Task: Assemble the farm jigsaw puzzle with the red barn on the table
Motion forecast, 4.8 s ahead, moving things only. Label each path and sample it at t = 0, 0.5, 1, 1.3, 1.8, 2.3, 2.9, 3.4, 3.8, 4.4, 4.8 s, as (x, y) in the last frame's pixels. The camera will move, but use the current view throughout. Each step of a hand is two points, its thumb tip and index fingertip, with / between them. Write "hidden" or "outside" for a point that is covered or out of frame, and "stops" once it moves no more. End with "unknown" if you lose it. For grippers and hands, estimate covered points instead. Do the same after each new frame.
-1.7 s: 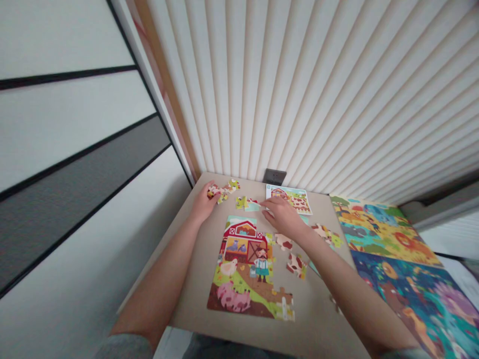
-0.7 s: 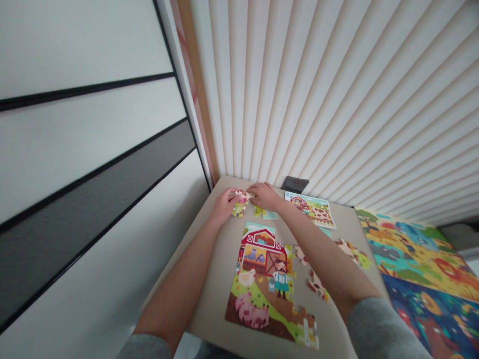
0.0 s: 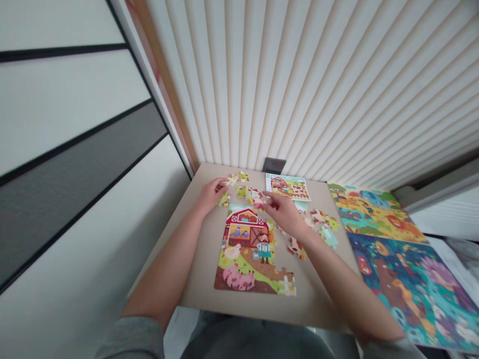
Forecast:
cow face puzzle piece: (258, 198) (284, 259) (285, 261) (285, 261) (283, 263) (278, 239) (275, 237) (273, 233) stops
left hand: (229, 188)/(230, 182) (239, 198)/(243, 196) (256, 276)/(262, 249) (254, 273)/(259, 244) (249, 278)/(253, 247) (244, 279)/(248, 249) (244, 279)/(247, 249) (246, 269)/(248, 248) (260, 233)/(266, 230) (256, 237)/(267, 234) (255, 238)/(266, 236)
right hand: (263, 205)/(260, 195) (291, 265)/(289, 250) (292, 272)/(289, 251) (293, 273)/(290, 252) (291, 274)/(286, 251) (286, 249)/(282, 235) (282, 245)/(279, 231) (280, 240)/(275, 225) (274, 243)/(270, 228) stops

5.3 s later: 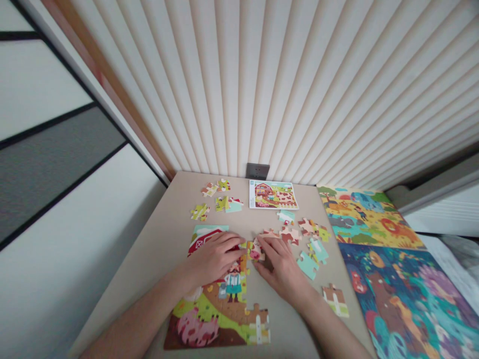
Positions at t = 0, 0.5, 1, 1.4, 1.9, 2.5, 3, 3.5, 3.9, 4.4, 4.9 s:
cow face puzzle piece: (256, 250) (258, 247) (262, 246) (263, 246) (262, 245) (252, 228) (248, 221) stops
brown puzzle piece with white fence: (210, 188) (210, 188) (210, 188) (210, 188) (210, 188) (210, 188) (210, 188) (208, 187) (257, 283) (262, 307) (258, 311)
left hand: (235, 259)/(248, 254) (236, 258)/(248, 253) (230, 255)/(240, 244) (233, 264)/(243, 254) (206, 220)/(209, 211) (202, 213)/(196, 207) (207, 199)/(204, 189) (211, 192)/(208, 187) (255, 294)/(257, 261) (253, 318)/(255, 285) (251, 317)/(255, 290)
right hand: (260, 261)/(254, 237) (263, 259)/(259, 234) (267, 258)/(265, 233) (266, 259)/(264, 235) (266, 258)/(264, 235) (253, 235)/(251, 220) (277, 277)/(267, 265) (284, 291)/(274, 276) (273, 312)/(268, 282) (272, 308)/(258, 295) (268, 302)/(252, 290)

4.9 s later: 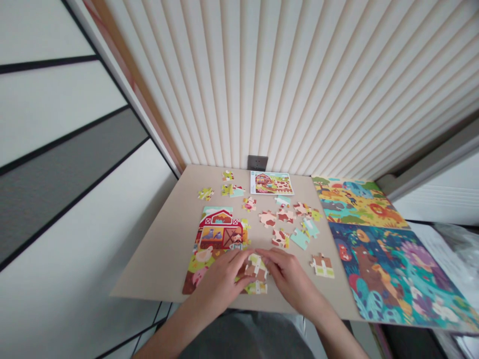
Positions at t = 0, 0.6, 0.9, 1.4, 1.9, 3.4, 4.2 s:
brown puzzle piece with white fence: (256, 266) (227, 250) (256, 269) (260, 259) (250, 223) (189, 198) (239, 204)
left hand: (252, 275)/(255, 254) (224, 261)/(221, 244) (251, 282)/(250, 259) (243, 273)/(244, 250) (223, 264)/(224, 242) (187, 206)/(184, 196) (236, 212)/(237, 199)
right hand: (264, 259)/(251, 252) (290, 265)/(283, 255) (270, 280)/(264, 260) (268, 272)/(264, 255) (254, 233)/(252, 222) (291, 279)/(287, 271) (288, 275)/(282, 260)

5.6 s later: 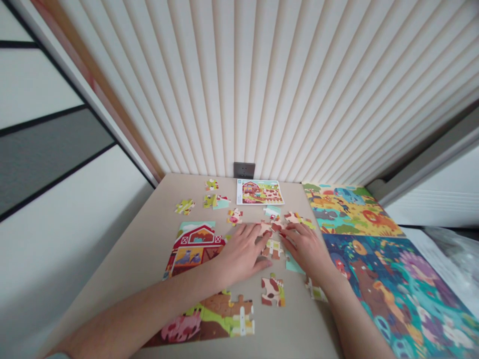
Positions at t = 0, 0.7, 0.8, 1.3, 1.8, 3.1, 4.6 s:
brown puzzle piece with white fence: (273, 246) (267, 255) (267, 255) (267, 255) (267, 255) (267, 255) hidden
green puzzle piece with white spot: (212, 184) (212, 184) (212, 184) (212, 184) (212, 184) (211, 187) (260, 243)
left hand: (272, 263)/(274, 234) (222, 210)/(225, 197) (221, 209)/(224, 198) (225, 207)/(219, 199) (223, 197)/(218, 192) (213, 194)/(213, 177) (240, 270)/(251, 247)
right hand: (284, 238)/(280, 234) (271, 247)/(263, 240) (271, 247)/(263, 241) (273, 245)/(265, 240) (273, 246)/(265, 240) (273, 247)/(265, 240) (264, 245)/(263, 255)

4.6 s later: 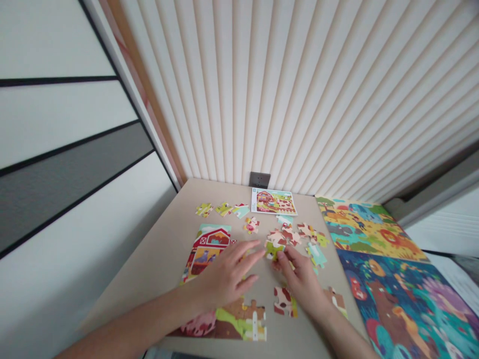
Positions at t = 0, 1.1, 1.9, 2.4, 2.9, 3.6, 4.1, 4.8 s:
green puzzle piece with white spot: (274, 250) (259, 260) (259, 257) (259, 257) (258, 257) (258, 258) (257, 257) hidden
lime green puzzle piece with white marks: (204, 209) (204, 209) (205, 211) (202, 210) (196, 212) (221, 221) (235, 238) (244, 261)
left hand: (255, 274)/(265, 254) (220, 282)/(235, 250) (201, 217)/(207, 207) (199, 217)/(200, 207) (201, 218)/(196, 210) (219, 220)/(214, 216) (234, 239)/(233, 236) (245, 262)/(242, 256)
right hand: (278, 252)/(276, 263) (269, 269)/(263, 259) (269, 267)/(262, 254) (273, 267)/(265, 251) (272, 267)/(263, 254) (272, 266)/(263, 253) (272, 266)/(263, 253) (258, 274)/(250, 255)

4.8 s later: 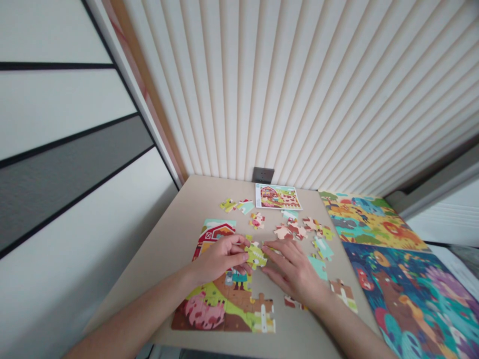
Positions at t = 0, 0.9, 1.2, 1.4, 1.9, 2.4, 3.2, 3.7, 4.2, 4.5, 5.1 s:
lime green puzzle piece with white marks: (255, 255) (263, 248) (265, 247) (268, 242) (258, 253) (259, 252) (255, 257) (256, 253) (255, 256) (258, 247) (252, 243)
left hand: (254, 257)/(250, 251) (236, 273)/(248, 245) (233, 272)/(244, 246) (230, 271)/(241, 245) (250, 272)/(253, 242) (250, 263)/(255, 238) (246, 259)/(258, 241) (249, 258)/(254, 242) (250, 256)/(256, 244) (233, 238)/(243, 233) (241, 253)/(249, 250)
right hand: (268, 268)/(260, 250) (276, 258)/(267, 242) (276, 256)/(269, 241) (278, 254)/(273, 238) (266, 268)/(264, 248) (263, 268)/(264, 251) (269, 264)/(258, 251) (264, 267)/(262, 257) (261, 270)/(257, 250) (265, 259)/(261, 246) (259, 251)/(257, 241)

